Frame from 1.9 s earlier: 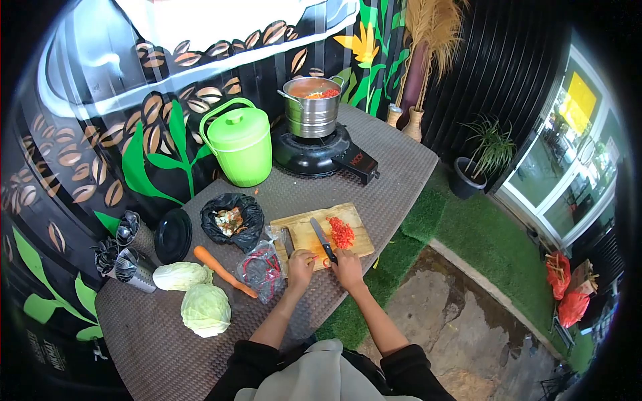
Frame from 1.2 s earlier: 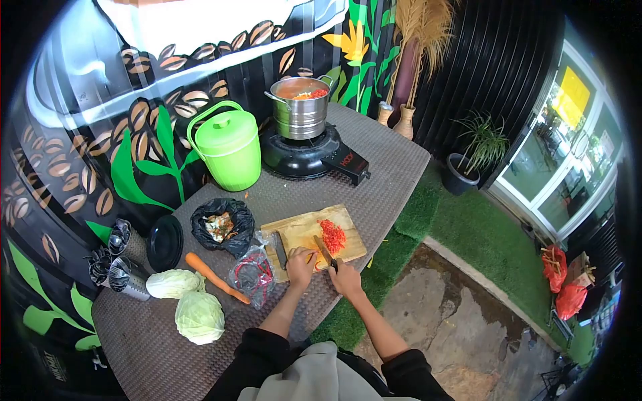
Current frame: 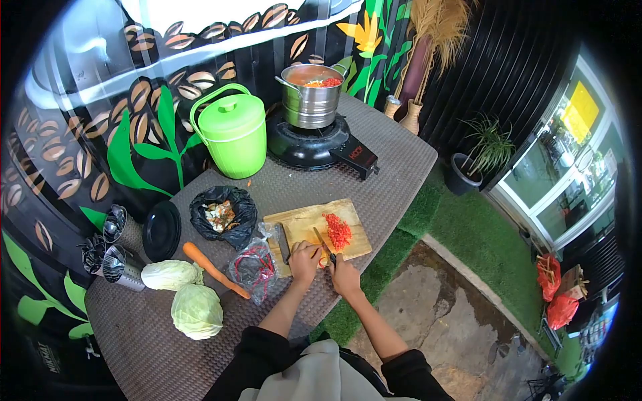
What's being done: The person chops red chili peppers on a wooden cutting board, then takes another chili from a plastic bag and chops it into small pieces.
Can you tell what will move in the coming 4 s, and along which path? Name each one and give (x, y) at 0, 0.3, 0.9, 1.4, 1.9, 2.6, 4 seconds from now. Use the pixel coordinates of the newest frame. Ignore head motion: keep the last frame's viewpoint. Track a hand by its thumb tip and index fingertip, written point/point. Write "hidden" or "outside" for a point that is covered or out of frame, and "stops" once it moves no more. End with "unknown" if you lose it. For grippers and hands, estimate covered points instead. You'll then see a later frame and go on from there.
left hand: (320, 249)/(318, 246) (320, 249)/(318, 247) (319, 250)/(316, 248) (316, 252)/(316, 248) (317, 249)/(306, 235) (318, 249)/(308, 243) (317, 249)/(310, 248)

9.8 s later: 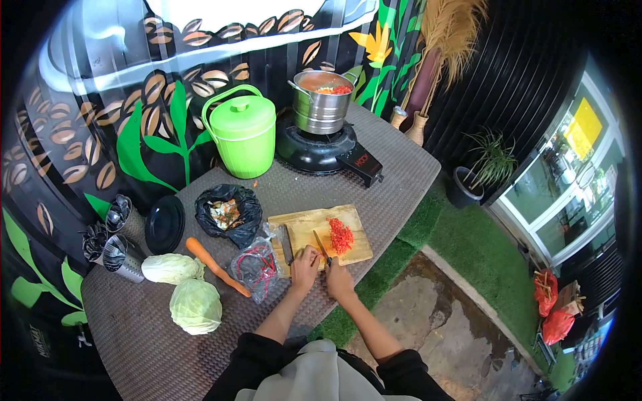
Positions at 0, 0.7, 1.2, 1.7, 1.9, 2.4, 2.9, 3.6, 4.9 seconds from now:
black-handled kitchen knife: (322, 248) (323, 248) (321, 245) (321, 247) (320, 249) (321, 246) (330, 245) (326, 250) (311, 241)
left hand: (319, 256)/(313, 254) (319, 254)/(313, 246) (318, 254)/(313, 247) (319, 254)/(313, 249) (318, 254)/(312, 250) (318, 254)/(313, 250) (319, 250)/(315, 244) (313, 260)/(310, 249) (267, 261)/(264, 259)
right hand: (326, 266)/(334, 265) (328, 266)/(335, 264) (324, 266)/(331, 266) (327, 264)/(334, 264) (323, 268)/(332, 267) (325, 265)/(333, 266) (333, 264)/(340, 265) (329, 268)/(336, 269) (306, 270)/(313, 259)

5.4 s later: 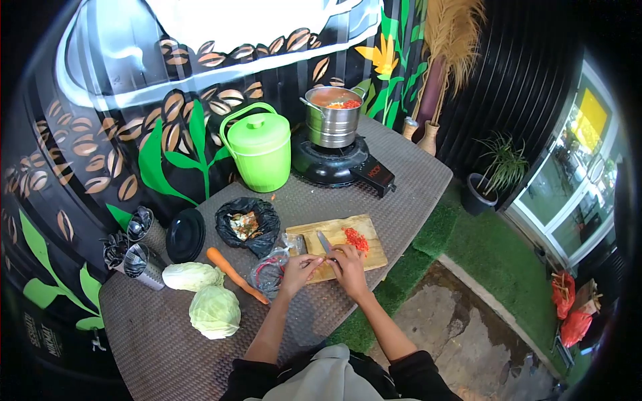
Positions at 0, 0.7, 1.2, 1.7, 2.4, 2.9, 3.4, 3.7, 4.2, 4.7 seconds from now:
black-handled kitchen knife: (327, 246) (327, 246) (327, 246) (329, 252) (350, 256) (345, 258) stops
red chili pepper: (317, 261) (315, 263) (318, 269) (321, 274) (329, 263) stops
left hand: (320, 260)/(322, 261) (319, 265)/(319, 260) (311, 272)/(313, 266) (328, 273)/(327, 269) (331, 264)/(328, 256) (336, 263)/(337, 257) stops
right hand: (330, 262)/(331, 255) (325, 254)/(327, 254) (253, 218)/(255, 208) (339, 276)/(350, 267) (354, 271)/(361, 274) (349, 275)/(357, 276) (346, 275)/(355, 277) (344, 276)/(352, 277) (345, 269)/(353, 269) (345, 270)/(353, 270)

